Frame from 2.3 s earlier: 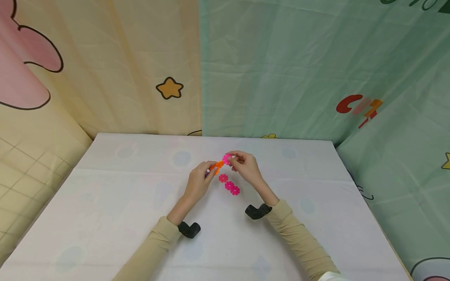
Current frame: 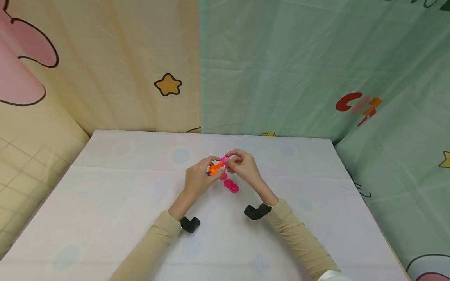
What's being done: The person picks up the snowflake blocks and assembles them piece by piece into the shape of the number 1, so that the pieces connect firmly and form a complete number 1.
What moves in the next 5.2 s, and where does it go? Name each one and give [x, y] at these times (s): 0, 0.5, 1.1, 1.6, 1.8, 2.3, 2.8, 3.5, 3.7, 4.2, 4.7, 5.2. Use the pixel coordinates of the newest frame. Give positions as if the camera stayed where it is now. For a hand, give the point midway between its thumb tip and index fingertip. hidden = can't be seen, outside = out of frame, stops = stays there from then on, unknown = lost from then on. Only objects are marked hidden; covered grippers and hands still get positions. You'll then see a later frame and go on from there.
blue and orange snowflake block chain: [214, 169] [212, 166] [208, 162] [208, 161] [208, 161] [208, 164] [211, 168] stops
magenta snowflake block: [224, 160] [222, 159] [215, 156] [215, 155] [215, 156] [215, 157] [218, 160] [221, 162] stops
magenta snowflake block: [229, 183] [229, 183] [229, 183] [229, 183] [228, 183] [230, 179] [230, 159] [228, 156] [227, 157] stops
left hand: [219, 166] [216, 164] [210, 160] [213, 160] [211, 159] [211, 160] [215, 163] [217, 165] stops
right hand: [224, 159] [224, 157] [231, 172] [228, 183] [227, 184] [229, 178] [230, 157] [226, 154] stops

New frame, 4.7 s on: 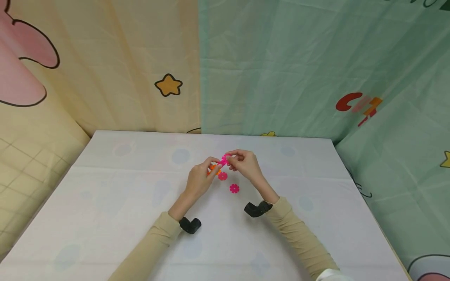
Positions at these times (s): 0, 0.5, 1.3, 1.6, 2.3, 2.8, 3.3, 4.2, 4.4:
magenta snowflake block: [221, 163] [220, 163] [220, 165] [219, 166] [214, 165] stops
magenta snowflake block: [234, 188] [234, 188] [234, 188] [234, 188] [234, 188] [234, 188] [234, 188] [231, 159] [230, 157]
right hand: [225, 157] [226, 156] [226, 157] [226, 160] [232, 174] [233, 188] [234, 188] [230, 157] [229, 155]

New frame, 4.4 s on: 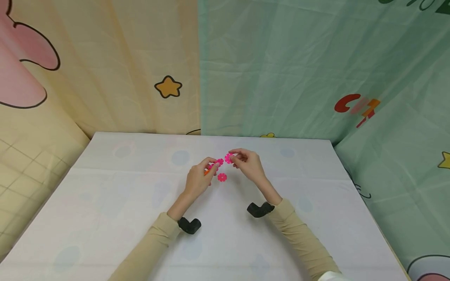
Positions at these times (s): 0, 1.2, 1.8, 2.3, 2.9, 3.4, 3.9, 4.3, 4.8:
magenta snowflake block: [229, 158] [225, 159] [225, 159] [222, 158] [221, 157] stops
right hand: [229, 156] [225, 157] [225, 156] [223, 156] [225, 153] [225, 160] [222, 172] [220, 177] [222, 173]

